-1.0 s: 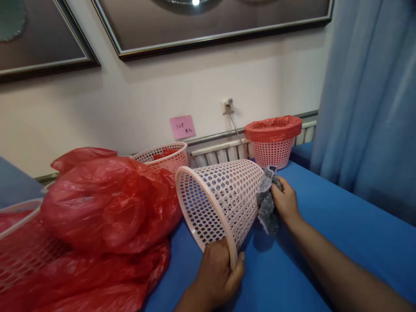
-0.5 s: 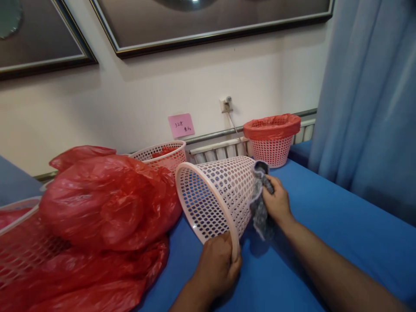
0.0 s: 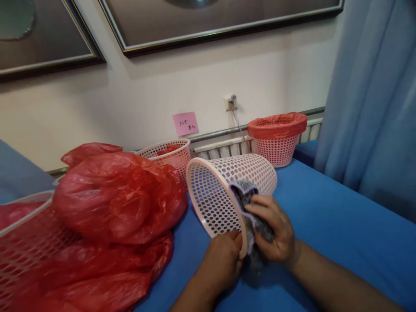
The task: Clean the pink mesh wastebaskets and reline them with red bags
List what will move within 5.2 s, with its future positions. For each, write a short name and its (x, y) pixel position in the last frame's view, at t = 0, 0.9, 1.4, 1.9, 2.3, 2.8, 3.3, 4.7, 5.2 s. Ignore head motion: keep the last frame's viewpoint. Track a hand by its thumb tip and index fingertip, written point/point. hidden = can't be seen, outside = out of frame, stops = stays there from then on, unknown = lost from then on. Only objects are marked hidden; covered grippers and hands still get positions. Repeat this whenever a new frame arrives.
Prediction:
gray cleaning cloth: (252, 222) (237, 223) (275, 194) (252, 219) (283, 189) (253, 215) (254, 211) (281, 190) (261, 205)
left hand: (238, 256)/(245, 251) (242, 253)/(237, 229) (250, 253)/(245, 252) (245, 255)/(251, 251) (248, 254)/(255, 249) (243, 254)/(253, 250) (246, 245)/(245, 233) (247, 248)/(247, 250) (246, 249)/(250, 253)
right hand: (254, 224)/(247, 204) (241, 250)/(227, 228) (274, 177)/(272, 174) (254, 230)/(245, 212) (284, 172)/(287, 166) (256, 219)/(249, 201) (257, 209)/(250, 193) (280, 171)/(278, 171) (263, 200)/(258, 188)

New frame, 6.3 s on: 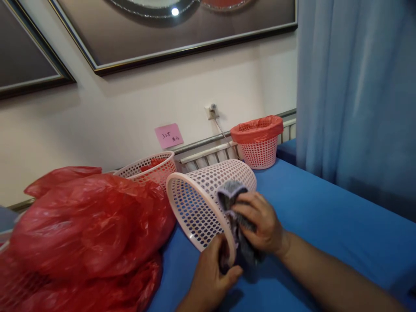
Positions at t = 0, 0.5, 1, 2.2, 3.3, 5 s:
pink mesh wastebasket: (209, 200) (206, 206) (210, 204) hidden (217, 201) (223, 191)
gray cleaning cloth: (238, 218) (247, 212) (264, 230) (224, 204) (257, 184) (215, 227)
left hand: (243, 267)/(235, 243) (230, 254)/(232, 259) (227, 258)/(230, 266) unknown
right hand: (240, 219)/(231, 207) (245, 200)/(241, 192) (251, 201)/(254, 201) (233, 225)/(226, 206) (264, 186)/(254, 182) (224, 245)/(212, 233)

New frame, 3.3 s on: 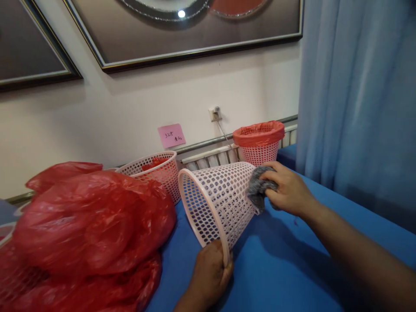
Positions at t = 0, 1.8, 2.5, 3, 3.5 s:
pink mesh wastebasket: (219, 202) (226, 193) (215, 198) (215, 198) (223, 198)
gray cleaning cloth: (260, 186) (219, 227) (232, 214) (235, 219) (220, 249)
left hand: (227, 256)/(230, 264) (215, 248)/(207, 225) (227, 256)/(236, 246) (230, 254)/(241, 243) (200, 250)/(188, 218)
right hand: (267, 189)/(257, 184) (226, 245)/(216, 233) (235, 229)/(229, 212) (240, 230)/(235, 210) (232, 278)/(217, 262)

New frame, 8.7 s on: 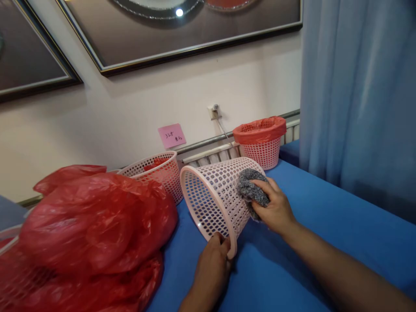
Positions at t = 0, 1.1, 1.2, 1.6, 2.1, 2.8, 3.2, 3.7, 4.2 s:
pink mesh wastebasket: (222, 198) (221, 197) (221, 197) (222, 196) (224, 194) (224, 196) (223, 205) (211, 202) (217, 197)
gray cleaning cloth: (252, 191) (240, 240) (241, 221) (254, 189) (232, 247) (240, 232) (257, 192) (243, 204) (240, 226)
right hand: (253, 202)/(248, 185) (240, 262)/(232, 238) (243, 238)/(237, 217) (256, 202)/(251, 183) (242, 269)/(224, 252) (243, 243)/(235, 222) (259, 203)/(253, 185) (250, 217)/(239, 199) (243, 245)/(234, 226)

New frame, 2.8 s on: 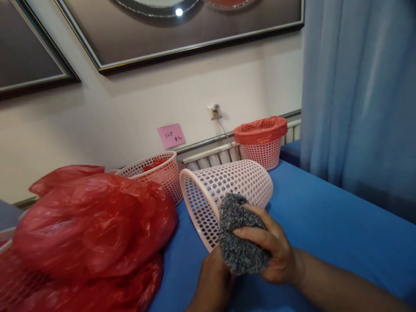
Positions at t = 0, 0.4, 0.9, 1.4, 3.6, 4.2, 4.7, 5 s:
pink mesh wastebasket: (224, 197) (223, 207) (211, 204) (218, 198) (214, 196) (218, 209) (230, 209) (229, 204)
gray cleaning cloth: (242, 235) (258, 193) (244, 206) (242, 228) (236, 246) (265, 185) (268, 187) (250, 217)
left hand: (237, 260)/(246, 251) (252, 276)/(249, 254) (221, 256)/(226, 240) (233, 269)/(240, 266) (238, 265)/(237, 245) (235, 274)/(238, 259) (240, 276)/(241, 278) (234, 267)/(239, 254)
right hand: (245, 246)/(237, 225) (261, 205)/(255, 186) (251, 219)/(241, 201) (245, 248)/(236, 229) (249, 269)/(229, 256) (264, 196)/(259, 180) (269, 200)/(264, 184) (256, 230)/(245, 213)

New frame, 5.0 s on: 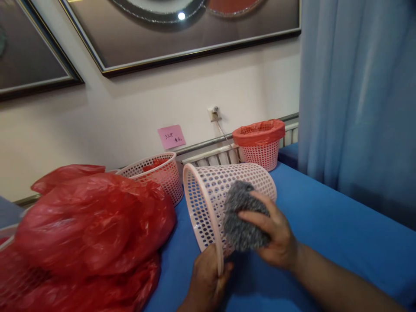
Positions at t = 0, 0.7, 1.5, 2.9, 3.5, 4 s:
pink mesh wastebasket: (226, 205) (209, 209) (203, 212) (199, 209) (195, 208) (194, 208)
gray cleaning cloth: (246, 218) (259, 195) (262, 190) (255, 187) (256, 215) (264, 230)
left hand: (229, 265)/(234, 254) (171, 237)/(175, 245) (211, 195)/(205, 180) (210, 197)/(198, 186) (208, 198)/(196, 187) (207, 198)/(196, 188)
right hand: (251, 230)/(240, 213) (262, 203)/(255, 188) (265, 191)/(260, 178) (253, 196)/(248, 184) (263, 223)/(260, 221) (261, 223)/(256, 217)

